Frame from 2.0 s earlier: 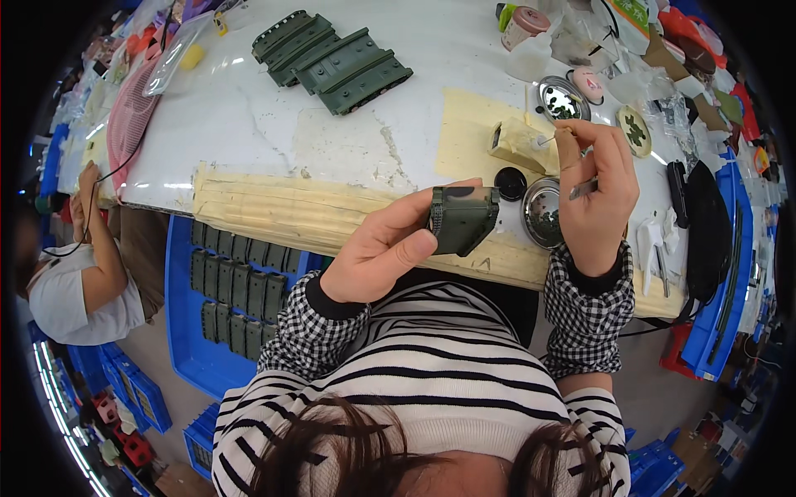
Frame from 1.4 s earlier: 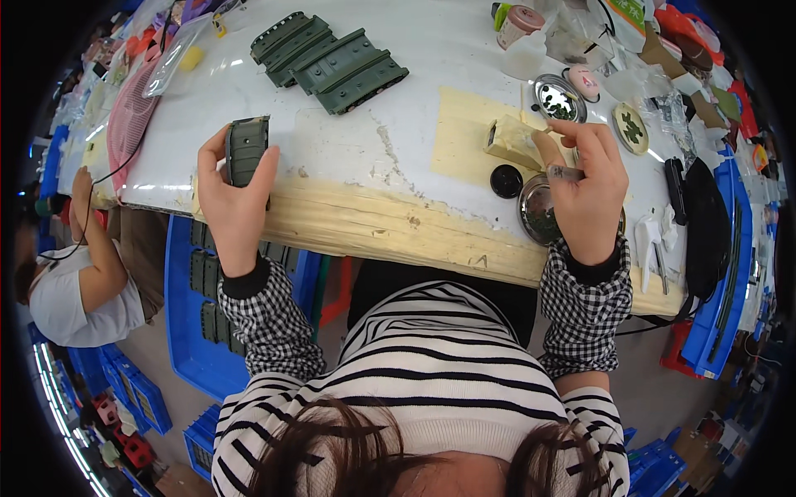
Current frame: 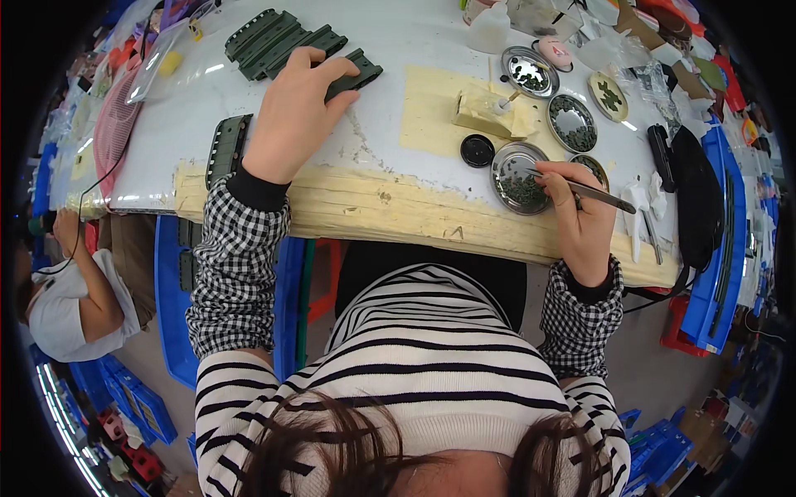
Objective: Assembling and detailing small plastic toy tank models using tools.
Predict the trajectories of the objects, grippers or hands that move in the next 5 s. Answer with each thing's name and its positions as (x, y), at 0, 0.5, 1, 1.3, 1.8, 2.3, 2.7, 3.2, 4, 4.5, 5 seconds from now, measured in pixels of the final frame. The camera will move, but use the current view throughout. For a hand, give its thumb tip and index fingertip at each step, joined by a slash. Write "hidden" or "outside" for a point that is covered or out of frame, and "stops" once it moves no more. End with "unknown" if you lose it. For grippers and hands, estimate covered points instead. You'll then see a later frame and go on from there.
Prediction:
green toy tank hull: (346, 75) (351, 101) (409, 174) (432, 181) (440, 198) (441, 199) (437, 196) (386, 174) (384, 166) (388, 171) (387, 174)
metal tweezers: (582, 189) (571, 171) (583, 176) (549, 184) (547, 189) (542, 191) (539, 193) (551, 170) (567, 201) (538, 201) (535, 202)
left hand: (351, 96)/(350, 66) (301, 88)/(356, 67) (428, 177)/(441, 166) (452, 175)/(459, 180) (428, 160)/(457, 192) (428, 161)/(461, 186) (427, 161)/(456, 188) (398, 170)/(406, 132) (384, 159)/(384, 129) (388, 163)/(391, 132) (391, 165)/(390, 135)
right hand: (547, 177)/(543, 168) (538, 167)/(535, 159) (539, 165)/(527, 159) (487, 180)/(483, 166) (501, 181)/(483, 168) (496, 186)/(482, 174) (493, 182)/(478, 171) (514, 155)/(503, 153) (524, 186)/(505, 177) (486, 193)/(471, 183) (483, 194)/(469, 184)

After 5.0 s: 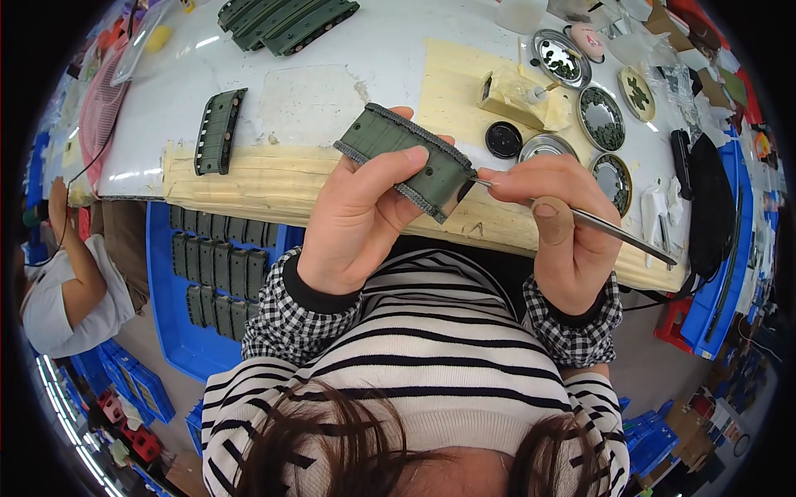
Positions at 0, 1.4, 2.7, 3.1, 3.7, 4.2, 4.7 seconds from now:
green toy tank hull: (407, 162) (421, 168) (421, 165) (456, 186) (467, 191) (470, 195) (447, 167)
metal tweezers: (576, 214) (566, 265) (595, 190) (591, 247) (589, 233) (583, 230) (593, 178)
left hand: (410, 151)/(408, 114) (419, 162)/(420, 117) (421, 149)/(419, 104) (459, 167)/(475, 183) (458, 164)/(486, 174) (464, 168)/(491, 185) (420, 156)/(433, 102)
right hand: (520, 198)/(504, 183) (514, 232)/(511, 204) (563, 169)/(558, 164) (533, 229)/(545, 189) (557, 222)/(527, 186) (538, 222)/(518, 185) (569, 151)/(543, 149)

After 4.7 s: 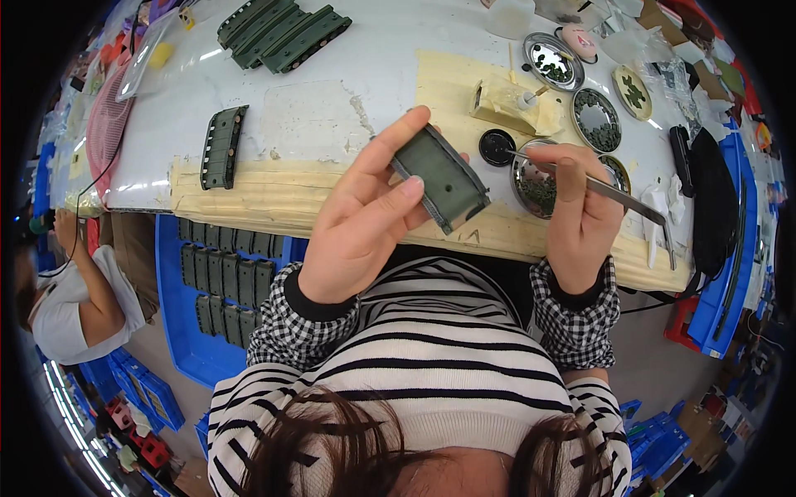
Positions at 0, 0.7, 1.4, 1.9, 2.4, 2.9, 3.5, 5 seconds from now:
green toy tank hull: (439, 178) (426, 157) (435, 154) (435, 155) (435, 157) (431, 143) (397, 89) (419, 202)
metal tweezers: (586, 181) (578, 175) (557, 241) (547, 255) (545, 261) (572, 240) (598, 237) hidden
left hand: (412, 168)/(425, 114) (400, 157)/(404, 104) (414, 153)/(410, 102) (410, 156)/(410, 101) (412, 157)/(411, 101) (403, 141)/(391, 81) (346, 80)/(394, 73) (356, 218)/(449, 206)
right hand: (560, 156)/(535, 155) (544, 153)/(527, 150) (509, 216)/(489, 199) (491, 228)/(484, 206) (486, 237)/(481, 209) (583, 255)/(521, 201) (628, 248)/(552, 193) (613, 126)/(615, 119)

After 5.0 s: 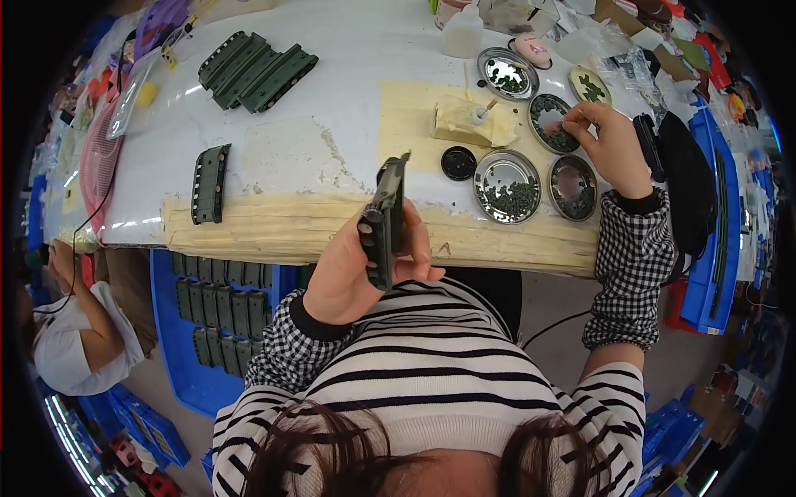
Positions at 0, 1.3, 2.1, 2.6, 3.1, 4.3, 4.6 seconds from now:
green toy tank hull: (384, 221) (429, 227) (432, 230) (437, 234) (435, 228) (406, 226) (409, 224)
metal tweezers: hidden (540, 218) (513, 272) (501, 277) (517, 276) (575, 181) (589, 186)
left hand: (329, 240)/(415, 223) (437, 260)/(424, 206) (439, 266)/(426, 209) (447, 259)/(430, 220) (446, 258)/(431, 213) (418, 232)/(401, 168) (422, 238)/(432, 226)
right hand: (573, 127)/(575, 119) (482, 203)/(474, 182) (472, 211)/(464, 190) (474, 208)/(470, 193) (479, 217)/(470, 186) (571, 180)/(573, 170) (576, 188)/(577, 176)

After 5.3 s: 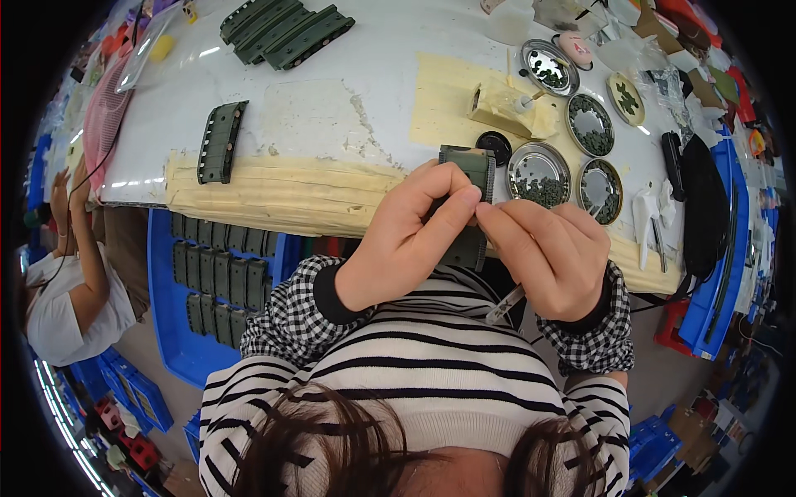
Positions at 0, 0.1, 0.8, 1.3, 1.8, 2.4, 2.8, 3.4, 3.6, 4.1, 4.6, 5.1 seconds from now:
green toy tank hull: (465, 205) (467, 207) (460, 213) (459, 210) (436, 196) (442, 221) (442, 221) (436, 181) (438, 179) (438, 206) (445, 197) (453, 187)
metal tweezers: (510, 299) (506, 299) (546, 251) (527, 270) (587, 129) (598, 200) (592, 198) (588, 152) (575, 135) (588, 203) (573, 204) (569, 133)
thin glue applicator stick: (535, 97) (535, 97) (535, 97) (535, 97) (538, 95) (525, 149) (521, 150) (555, 116) (538, 102) (503, 175) (496, 173) (541, 100)
left hand: (471, 202)/(470, 215) (476, 202)/(474, 215) (458, 226)/(472, 155) (454, 226)/(474, 152) (434, 176)/(448, 136) (428, 174)/(476, 160) (428, 176)/(470, 166) (418, 164)/(438, 119) (432, 184)/(443, 126) (453, 219)/(480, 164) unknown
right hand: (508, 239)/(496, 203) (504, 233)/(498, 207) (494, 190)/(497, 170) (491, 203)/(487, 178) (559, 111)/(558, 90) (562, 146)/(543, 135) (553, 149)/(538, 133) (565, 113)/(567, 93) (561, 117)/(558, 94) (540, 147)/(525, 138) (524, 149)/(514, 142) (564, 108)/(563, 88)

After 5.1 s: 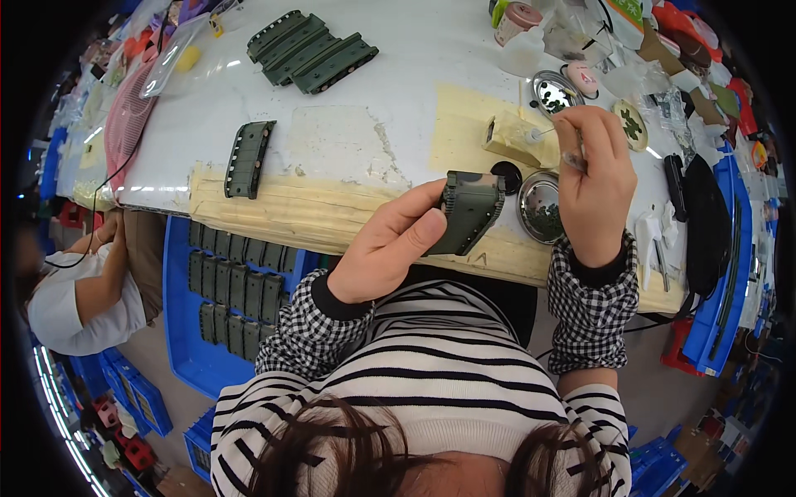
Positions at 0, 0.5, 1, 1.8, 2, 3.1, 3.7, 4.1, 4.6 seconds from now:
green toy tank hull: (468, 212) (416, 206) (293, 139) (291, 151) stops
green toy tank hull: (337, 65) (337, 65) (337, 65) (425, 163) (435, 206) (476, 234) (475, 237) (472, 237) (420, 198)
metal tweezers: (573, 162) (617, 203) (657, 252) (594, 214) (590, 208) (564, 271) (542, 295) (585, 255) (569, 200)
left hand: (439, 215)/(469, 180) (399, 191)/(422, 159) (314, 142)/(275, 110) (402, 155)/(427, 121) (434, 195)/(441, 160) (470, 194)/(488, 225) (465, 196)/(485, 228) (473, 212)/(496, 201) (435, 198)/(434, 151)
right hand: (569, 138)/(568, 119) (605, 163)/(594, 130) (663, 236)/(648, 234) (562, 200)/(558, 192) (557, 193)/(554, 187) (506, 272)/(511, 221) (504, 269)/(491, 232) (536, 237)/(529, 213) (537, 183)/(528, 180)

